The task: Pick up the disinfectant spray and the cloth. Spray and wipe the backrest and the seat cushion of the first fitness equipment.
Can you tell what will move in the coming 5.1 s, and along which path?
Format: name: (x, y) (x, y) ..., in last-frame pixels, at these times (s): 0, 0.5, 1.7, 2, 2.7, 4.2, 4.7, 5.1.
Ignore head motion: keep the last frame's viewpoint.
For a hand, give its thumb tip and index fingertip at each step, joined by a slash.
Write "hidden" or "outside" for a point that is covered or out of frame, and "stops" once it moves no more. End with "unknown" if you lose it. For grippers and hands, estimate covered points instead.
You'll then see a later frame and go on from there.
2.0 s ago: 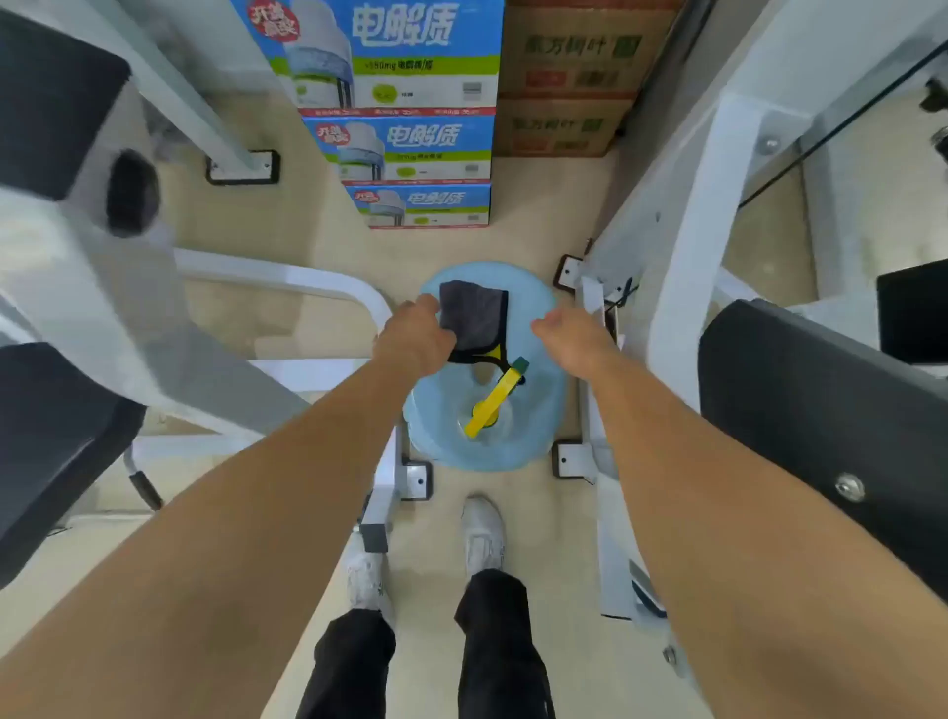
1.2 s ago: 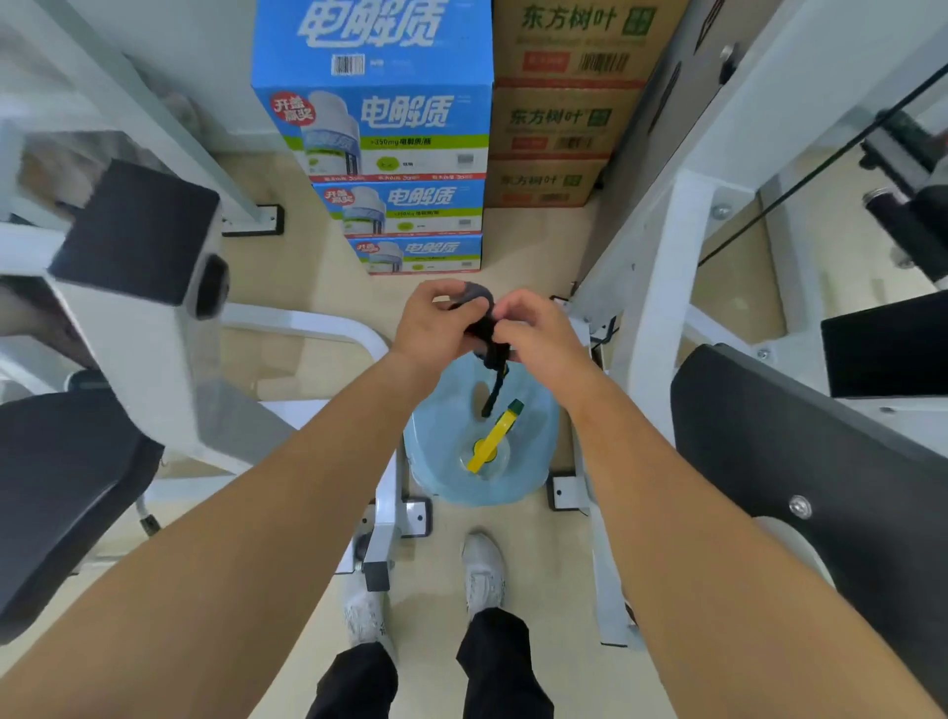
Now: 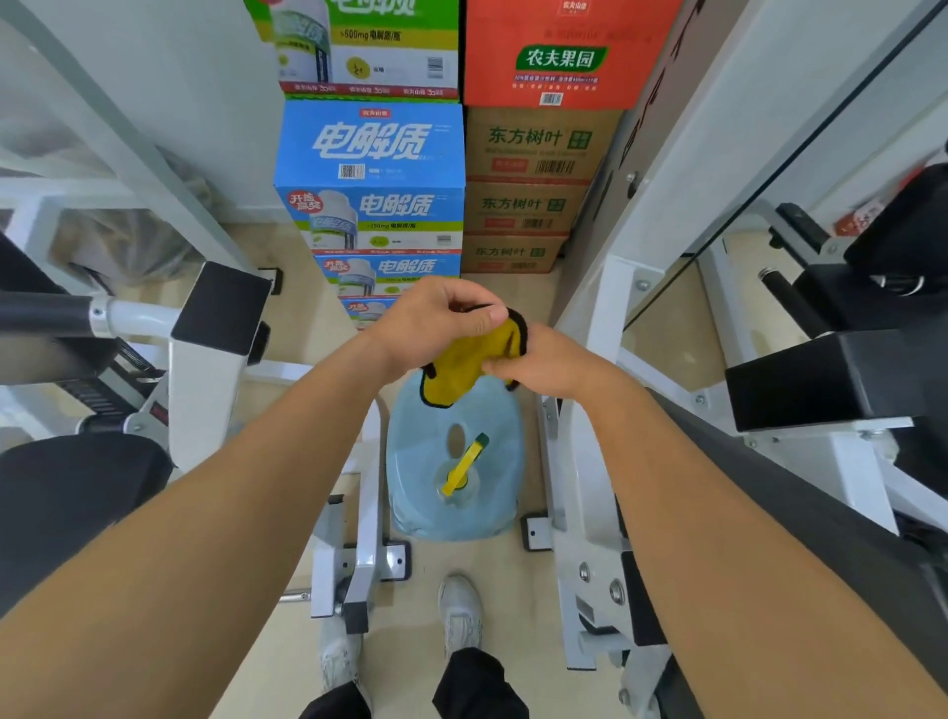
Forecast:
yellow and gray cloth: (471, 357) (539, 385) (472, 376) outside outside hidden hidden hidden
disinfectant spray bottle: (461, 477) (461, 477) outside hidden hidden hidden hidden hidden
left hand: (505, 313)/(511, 314) (480, 517)/(458, 461) (70, 456)/outside unknown
right hand: (472, 365)/(469, 349) (552, 353)/(539, 359) (437, 345)/(430, 376) (94, 376)/outside unknown

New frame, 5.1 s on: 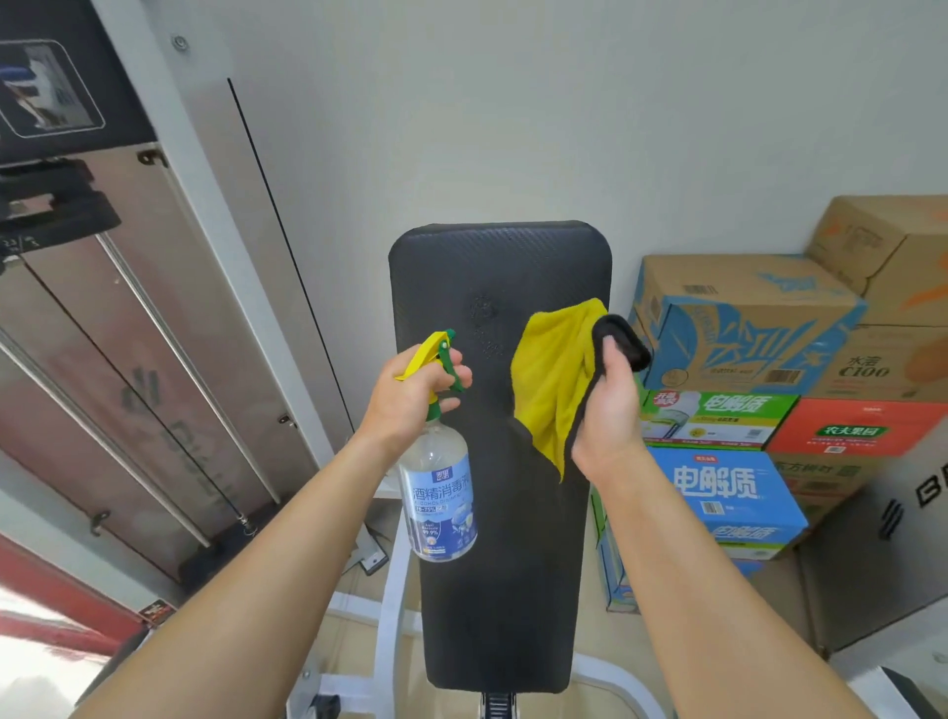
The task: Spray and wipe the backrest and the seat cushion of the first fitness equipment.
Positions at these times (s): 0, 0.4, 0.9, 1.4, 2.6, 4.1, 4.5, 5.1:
yellow and gray cloth: (566, 378) (478, 305) (519, 244) (440, 371) (552, 344) (522, 406) (526, 342) (482, 268)
disinfectant spray bottle: (436, 468) (394, 463) (368, 459) (371, 460) (426, 465) (464, 468) (449, 477) (398, 491)
left hand: (450, 379)/(462, 362) (396, 392)/(413, 363) (372, 392)/(393, 366) (375, 386)/(395, 359) (433, 385)/(452, 357) (473, 393)/(490, 372) (454, 401)/(470, 376) (405, 411)/(423, 387)
right hand: (601, 337)/(564, 331) (456, 338)/(465, 298) (502, 275)/(517, 247) (462, 391)/(457, 356) (538, 372)/(547, 340) (536, 430)/(526, 396) (515, 368)/(516, 332) (469, 309)/(472, 272)

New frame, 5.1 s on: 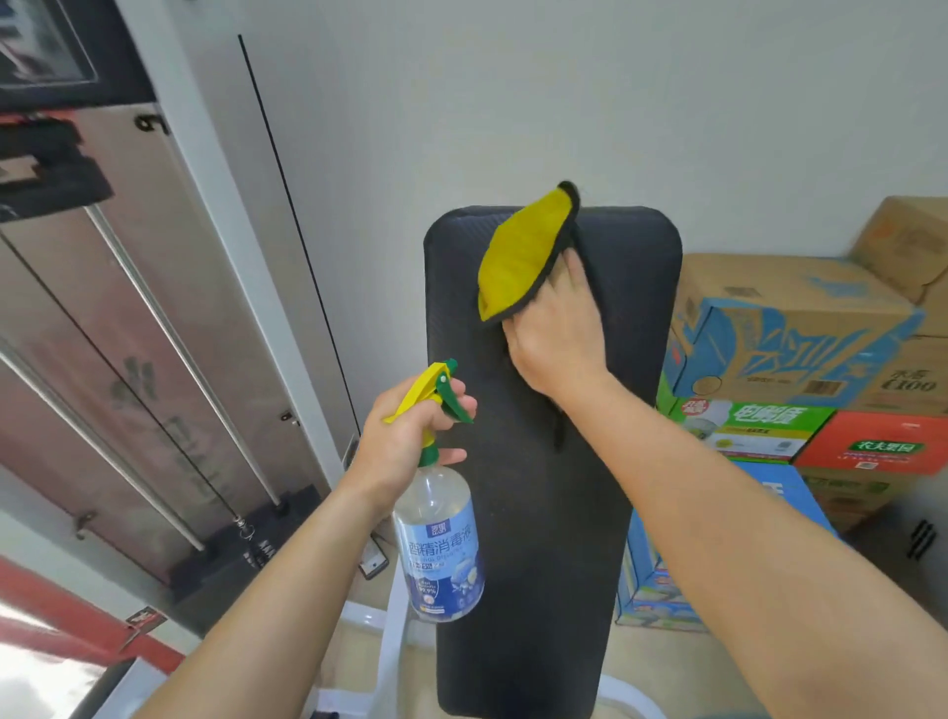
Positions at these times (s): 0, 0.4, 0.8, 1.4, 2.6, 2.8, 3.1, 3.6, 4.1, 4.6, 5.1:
yellow and gray cloth: (529, 258) (465, 292) (560, 223) (472, 219) (504, 206) (474, 304) (571, 250) (732, 310) (631, 190) (633, 241) (669, 289)
disinfectant spray bottle: (436, 516) (375, 426) (319, 329) (298, 327) (326, 314) (316, 311) (412, 307) (546, 337) (537, 339) (527, 330) (533, 352)
left hand: (445, 421)/(464, 393) (386, 324)/(417, 299) (372, 225)/(402, 221) (341, 232)/(373, 231) (367, 218)/(403, 208) (368, 212)/(401, 204) (459, 208)/(486, 201) (600, 227)/(619, 230) (570, 233)/(595, 219) (558, 228)/(583, 213) (562, 252)/(590, 238)
right hand: (512, 304)/(517, 262) (494, 324)/(474, 283) (576, 185)/(578, 209) (467, 183)/(483, 207) (440, 207)/(454, 219) (421, 222)/(435, 230) (590, 199)/(596, 231) (765, 257)/(760, 304) (639, 174)/(644, 213) (643, 196)/(635, 223) (686, 255)/(657, 261)

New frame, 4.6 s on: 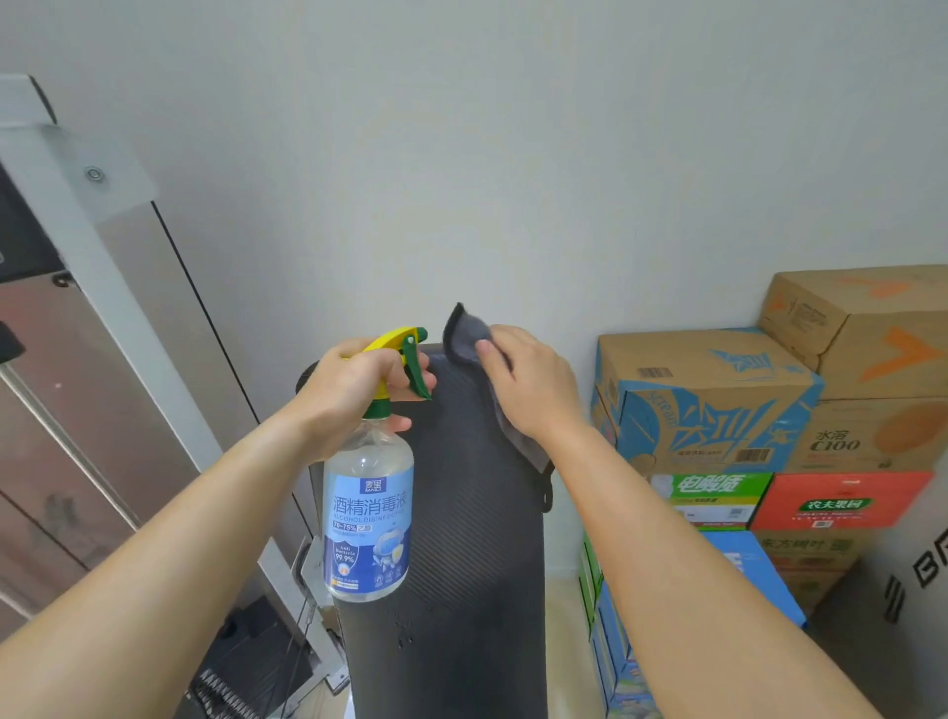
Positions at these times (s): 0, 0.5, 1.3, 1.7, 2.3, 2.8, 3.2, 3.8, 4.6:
yellow and gray cloth: (486, 378) (530, 417) (531, 476) (342, 369) (306, 405) (330, 505) (324, 510) (301, 484) (568, 469)
disinfectant spray bottle: (369, 489) (376, 510) (261, 599) (202, 608) (200, 609) (142, 622) (133, 643) (133, 678) (276, 676)
left hand: (395, 387)/(422, 369) (402, 408)/(430, 391) (280, 495)/(311, 464) (223, 509)/(256, 484) (240, 508)/(263, 498) (184, 524)/(219, 503) (172, 542)/(210, 518) (165, 568)/(203, 540) (314, 562)/(347, 528)
right hand: (487, 340)/(487, 361) (537, 387)/(520, 388) (528, 473)/(527, 488) (317, 390)/(334, 389) (297, 374)/(302, 391) (326, 533)/(345, 534) (313, 534)/(340, 522) (295, 468)/(328, 446) (609, 416)/(603, 416)

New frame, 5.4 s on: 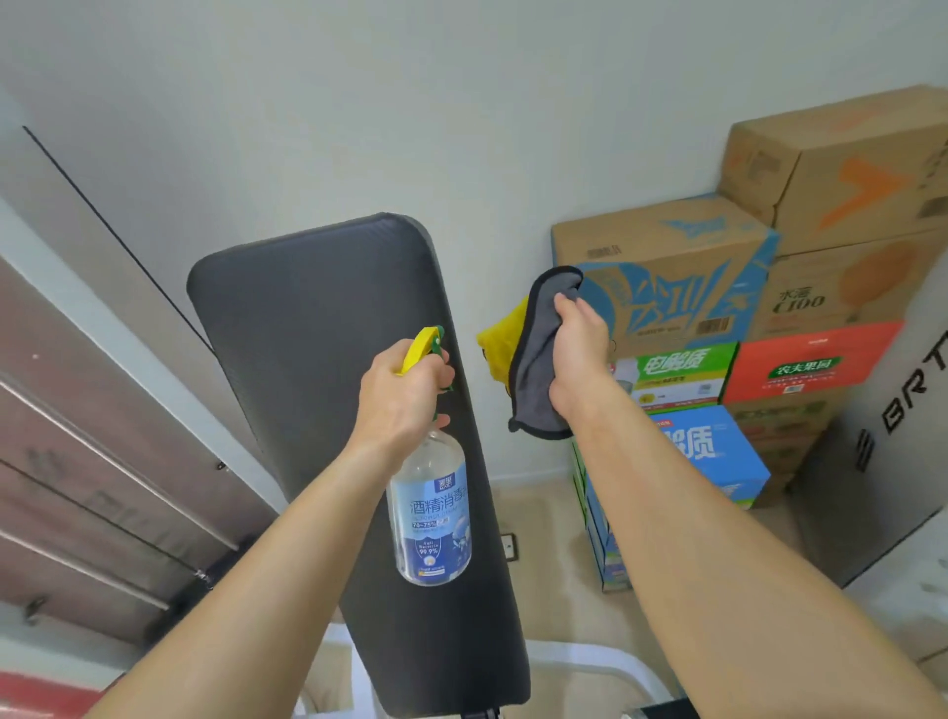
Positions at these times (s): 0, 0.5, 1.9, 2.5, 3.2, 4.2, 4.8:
yellow and gray cloth: (533, 353) (475, 301) (448, 347) (477, 456) (489, 520) (436, 499) (395, 475)
disinfectant spray bottle: (428, 482) (416, 471) (345, 556) (339, 600) (344, 645) (351, 662) (300, 669)
left hand: (437, 376)/(449, 363) (414, 369)/(428, 350) (355, 458)/(377, 436) (358, 513)/(378, 494) (368, 557)/(382, 534) (356, 590)/(368, 564) (292, 601)/(306, 558)
right hand: (554, 300)/(550, 291) (481, 255)/(470, 247) (419, 377)/(429, 334) (453, 496)/(457, 482) (497, 504)/(506, 476) (427, 530)/(422, 494) (387, 502)/(375, 464)

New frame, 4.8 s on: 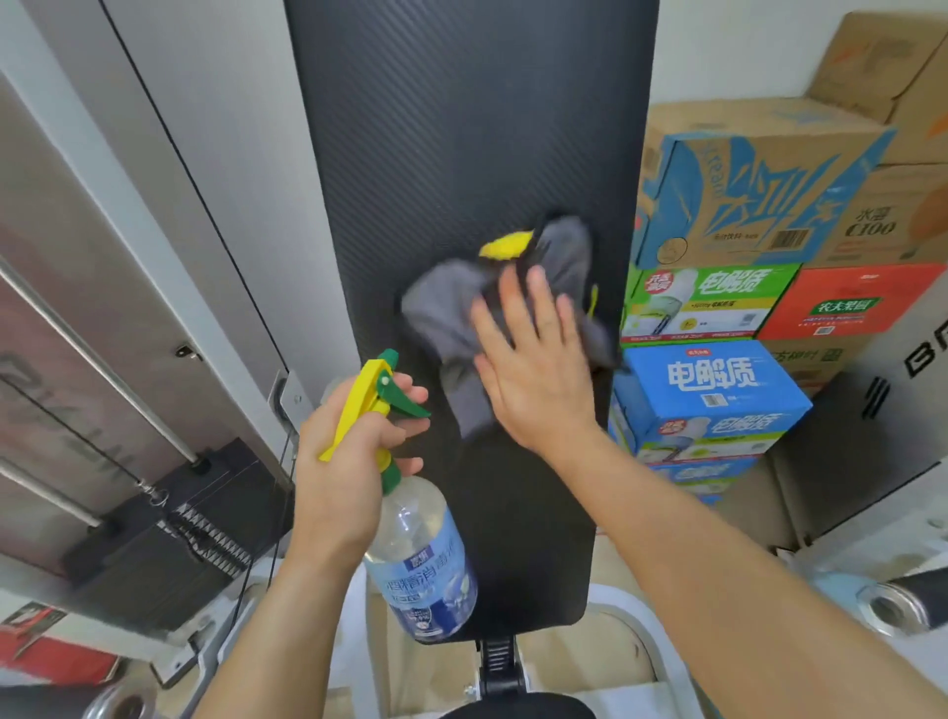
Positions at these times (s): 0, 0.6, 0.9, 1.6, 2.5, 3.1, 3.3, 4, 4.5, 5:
yellow and gray cloth: (504, 311) (427, 249) (455, 495) (389, 206) (389, 386) (390, 416) (394, 490) (424, 464) (403, 358) (577, 443)
disinfectant spray bottle: (412, 531) (353, 554) (346, 574) (297, 607) (323, 634) (320, 642) (312, 650) (334, 645) (372, 644) (541, 616)
left hand: (397, 436)/(412, 384) (336, 457)/(357, 417) (337, 477)/(360, 434) (316, 495)/(346, 461) (323, 531)/(339, 492) (319, 557)/(342, 519) (318, 568)/(340, 529) (337, 565)/(350, 535) (368, 566)/(390, 516) (538, 532)/(556, 500)
right hand: (483, 351)/(482, 292) (411, 283)/(401, 219) (450, 513)/(415, 488) (370, 224)/(364, 153) (366, 424)/(385, 387) (377, 431)/(386, 438) (368, 512)/(374, 524) (396, 544)/(395, 500) (410, 371)/(384, 335) (588, 453)/(579, 464)

